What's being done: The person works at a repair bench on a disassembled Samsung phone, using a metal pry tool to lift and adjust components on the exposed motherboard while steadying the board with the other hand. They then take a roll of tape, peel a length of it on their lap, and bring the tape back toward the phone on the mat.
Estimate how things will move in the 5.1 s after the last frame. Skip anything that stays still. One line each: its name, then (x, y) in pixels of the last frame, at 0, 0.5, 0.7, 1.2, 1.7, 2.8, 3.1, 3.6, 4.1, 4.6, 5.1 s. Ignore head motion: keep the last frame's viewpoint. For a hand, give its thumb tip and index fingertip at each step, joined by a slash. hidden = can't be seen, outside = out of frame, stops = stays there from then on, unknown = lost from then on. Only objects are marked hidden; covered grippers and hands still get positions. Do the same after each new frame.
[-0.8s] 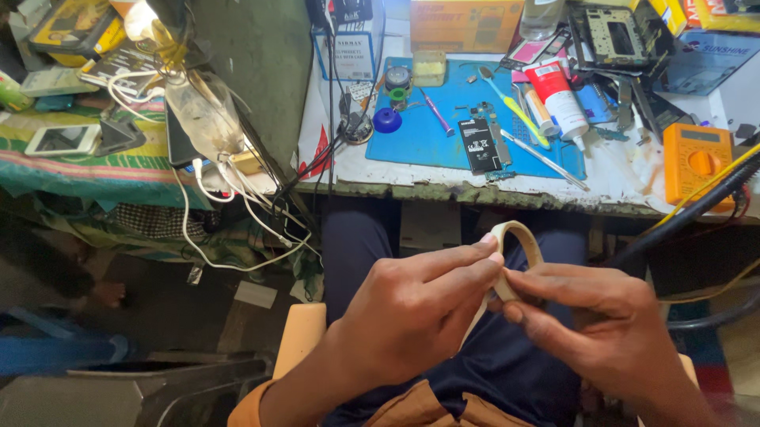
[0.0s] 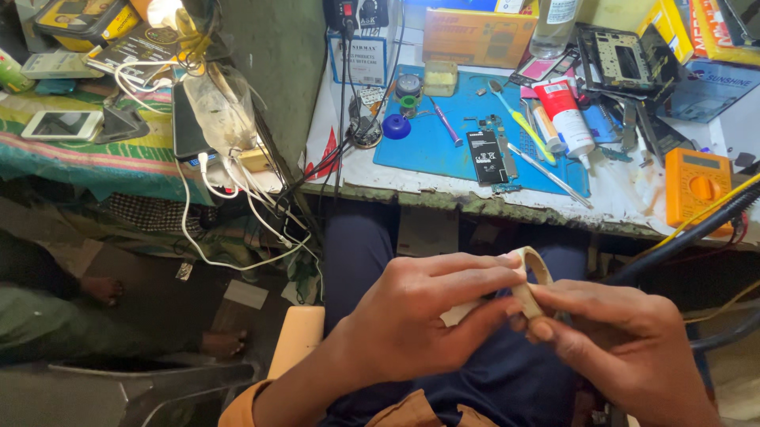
cream tape roll: (532, 285) (544, 274) (537, 269) (503, 308) (493, 317) (491, 344) (531, 384) (546, 399) (538, 373) (532, 372) (526, 368)
left hand: (509, 312)/(519, 278) (511, 288)/(523, 257) (504, 301)/(518, 274) (483, 333)/(472, 312) (456, 291)/(450, 282) (471, 333)/(487, 321) (497, 328)/(511, 318) (520, 334)/(518, 317) (511, 361)/(511, 325) (513, 337)/(516, 307) (507, 336)/(519, 308)
right hand: (547, 333)/(532, 296) (555, 324)/(544, 283) (550, 326)/(541, 284) (499, 346)/(493, 321) (500, 345)/(491, 319) (510, 344)/(537, 306) (521, 384)/(543, 316) (542, 385)/(556, 359) (548, 379)/(540, 348) (535, 383)/(526, 347) (533, 382)/(523, 345)

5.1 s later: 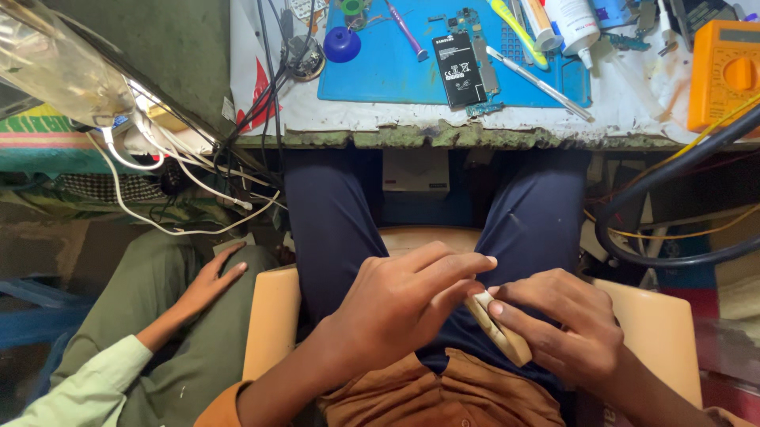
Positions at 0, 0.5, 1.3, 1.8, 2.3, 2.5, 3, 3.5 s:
cream tape roll: (496, 326) (496, 323) (520, 202) (592, 79) (547, 75) (538, 77) (534, 86) (523, 87)
left hand: (474, 293)/(487, 262) (473, 306)/(494, 253) (498, 134)/(529, 69) outside unknown
right hand: (508, 335)/(495, 299) (507, 331)/(495, 302) (533, 193)/(523, 163) (547, 82)/(557, 24) (532, 34)/(539, 22) (526, 36)/(529, 29) (509, 52)/(512, 51) (498, 58)/(502, 48)

